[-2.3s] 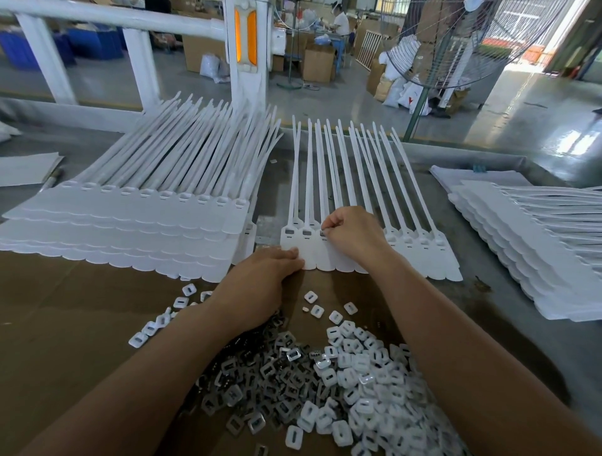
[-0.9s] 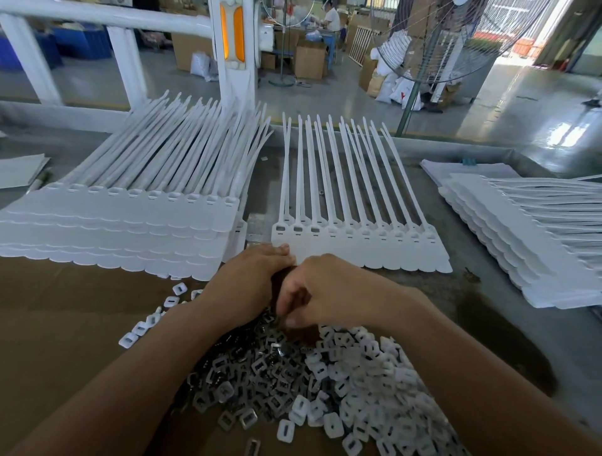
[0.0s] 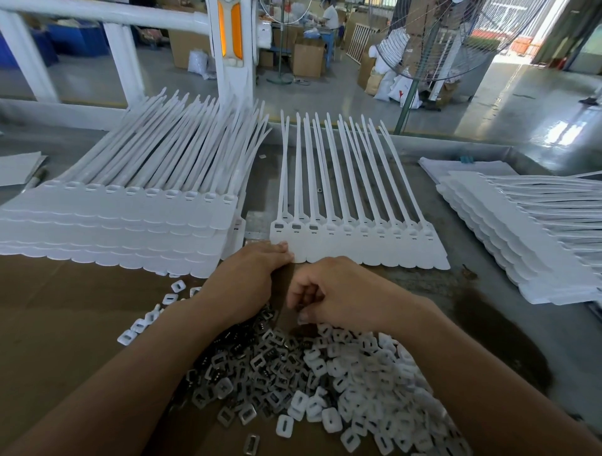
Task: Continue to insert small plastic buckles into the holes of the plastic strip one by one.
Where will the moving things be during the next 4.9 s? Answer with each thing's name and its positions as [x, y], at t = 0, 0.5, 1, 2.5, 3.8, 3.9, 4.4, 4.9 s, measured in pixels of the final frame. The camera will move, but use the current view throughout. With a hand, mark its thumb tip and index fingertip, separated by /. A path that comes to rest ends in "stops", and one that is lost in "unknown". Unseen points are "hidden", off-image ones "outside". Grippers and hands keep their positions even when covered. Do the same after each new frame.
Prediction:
small metal buckle insert: [298, 318] [305, 275] [331, 224] stops
small metal buckle insert: hidden hidden hidden [300, 288] [330, 239] [339, 228] [347, 228] [347, 229]
right hand: [291, 318]/[282, 309] [303, 276]/[299, 276] [338, 216]/[329, 221] [298, 292]/[292, 289] [324, 244]/[324, 237] [333, 229]/[331, 224] [350, 223]/[340, 226] [349, 225]/[343, 222]

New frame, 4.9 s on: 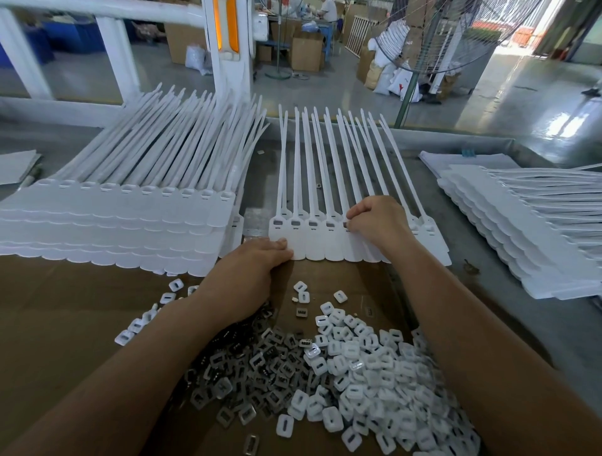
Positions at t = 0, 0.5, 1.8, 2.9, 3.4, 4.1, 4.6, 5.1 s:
small metal buckle insert: [302, 312] [302, 312] [325, 256] [363, 224] stops
small metal buckle insert: hidden hidden hidden hidden hidden [294, 333] [300, 289] [375, 222]
right hand: [350, 220]/[344, 217] [350, 215]/[344, 213] [324, 253]/[317, 256] [363, 219]/[359, 216] [370, 212]/[363, 213] [285, 330]/[275, 324] [293, 292]/[298, 294] [370, 223]/[368, 218]

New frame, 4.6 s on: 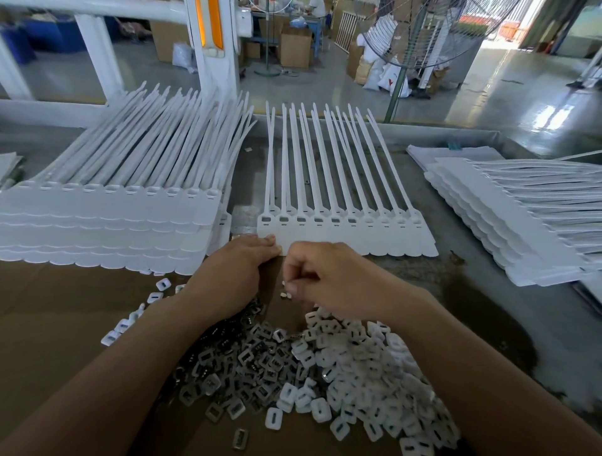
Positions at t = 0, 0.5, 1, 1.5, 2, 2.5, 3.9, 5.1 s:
small metal buckle insert: [285, 285] [360, 216] [368, 219] stops
small metal buckle insert: hidden hidden hidden hidden hidden hidden [319, 282] [406, 210]
right hand: [280, 288]/[285, 290] [356, 217]/[355, 212] [369, 214]/[365, 217] [365, 216]/[368, 217] [368, 215]/[371, 217] [296, 291]/[290, 289] [309, 288]/[317, 285] [403, 203]/[401, 211]

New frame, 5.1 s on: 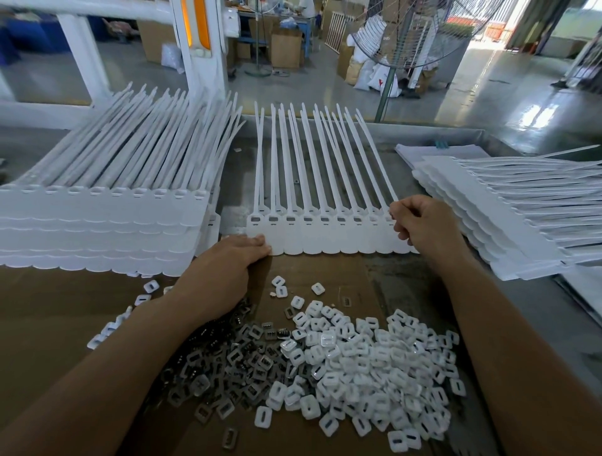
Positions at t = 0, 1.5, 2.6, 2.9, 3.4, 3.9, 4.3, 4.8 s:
small metal buckle insert: [392, 208] [373, 218] stops
small metal buckle insert: hidden hidden [284, 304] [287, 309] [319, 243] [392, 212] [388, 218] [389, 221]
right hand: [390, 201]/[388, 209] [374, 209]/[372, 207] [279, 303]/[269, 296] [281, 303]/[281, 300] [314, 240]/[311, 244] [396, 211]/[388, 207] [389, 215]/[382, 214] [389, 218]/[386, 212]

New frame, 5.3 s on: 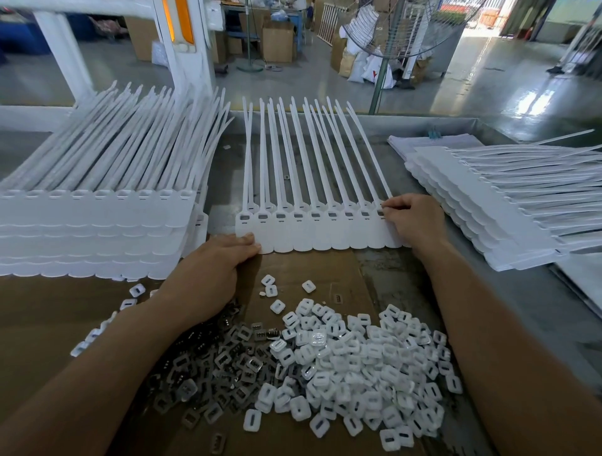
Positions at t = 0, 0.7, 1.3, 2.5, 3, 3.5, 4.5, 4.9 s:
small metal buckle insert: hidden hidden [253, 322] [370, 202] [393, 208] stops
right hand: [386, 205]/[379, 202] [252, 310]/[247, 307] [249, 309]/[246, 299] [378, 201]/[362, 199] [405, 207]/[388, 202] [397, 207]/[395, 199] [289, 274]/[287, 274] [305, 300]/[295, 290]

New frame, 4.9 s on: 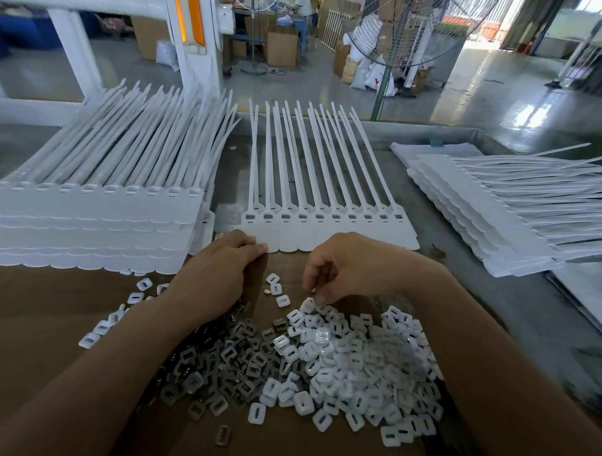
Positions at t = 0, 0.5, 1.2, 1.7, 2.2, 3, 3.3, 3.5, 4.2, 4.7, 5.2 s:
white plastic buckle: [308, 306] [307, 306] [303, 259] [256, 211] [252, 214] stops
white plastic buckle: hidden hidden hidden hidden hidden hidden hidden hidden [292, 319] [277, 221] [270, 213]
right hand: [309, 302]/[299, 292] [298, 304]/[298, 299] [297, 257]/[297, 259] [262, 211]/[261, 223] [252, 208]/[247, 212] [256, 208]/[250, 205] [252, 221]/[248, 213] [274, 274]/[272, 273] [284, 316]/[284, 311] [275, 221]/[268, 221] [271, 207]/[264, 212]

